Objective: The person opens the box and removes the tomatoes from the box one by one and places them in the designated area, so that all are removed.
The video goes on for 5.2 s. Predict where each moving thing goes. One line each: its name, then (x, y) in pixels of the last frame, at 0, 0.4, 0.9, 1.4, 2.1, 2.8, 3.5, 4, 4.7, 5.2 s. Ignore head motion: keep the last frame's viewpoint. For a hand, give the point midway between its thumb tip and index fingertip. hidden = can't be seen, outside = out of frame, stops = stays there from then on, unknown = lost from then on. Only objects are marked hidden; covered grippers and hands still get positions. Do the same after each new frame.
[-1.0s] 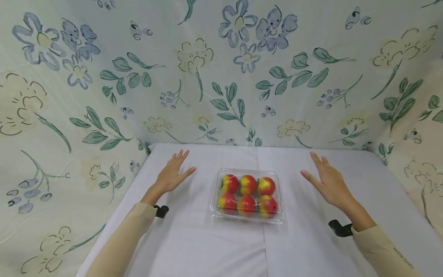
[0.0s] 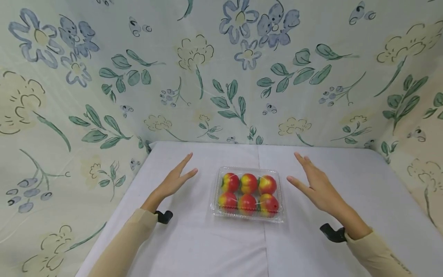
left hand: (197, 161) (198, 163) (202, 171) (206, 180) (208, 190) (209, 200) (212, 203) (214, 207) stops
right hand: (296, 166) (286, 172) (275, 180) (265, 188) (257, 198) (249, 205) (246, 207) stops

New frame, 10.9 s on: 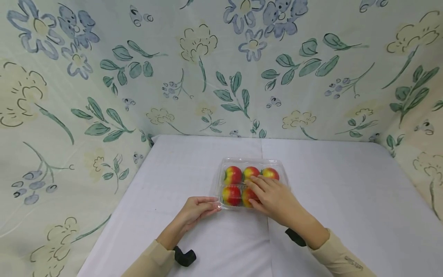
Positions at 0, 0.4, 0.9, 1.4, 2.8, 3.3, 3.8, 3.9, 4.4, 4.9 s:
right hand: (251, 194) (256, 191) (263, 181) (275, 169) (286, 149) (287, 144) (288, 145) stops

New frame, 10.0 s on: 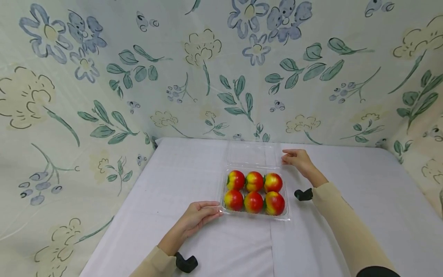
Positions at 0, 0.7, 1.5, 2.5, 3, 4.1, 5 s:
left hand: (222, 208) (217, 199) (217, 180) (223, 178) (224, 178) (228, 181) (228, 182)
right hand: (287, 154) (293, 150) (298, 152) (299, 161) (294, 170) (282, 195) (279, 201)

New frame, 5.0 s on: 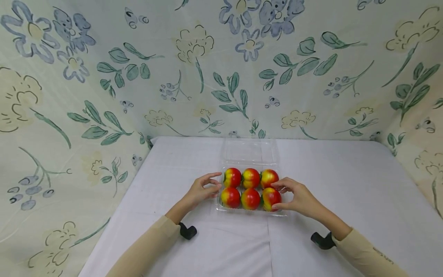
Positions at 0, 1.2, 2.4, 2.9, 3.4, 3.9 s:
red and yellow tomato: (271, 199) (271, 199) (271, 197) (272, 194) (274, 189) (277, 185)
right hand: (275, 198) (273, 200) (274, 197) (277, 194) (281, 189) (287, 185)

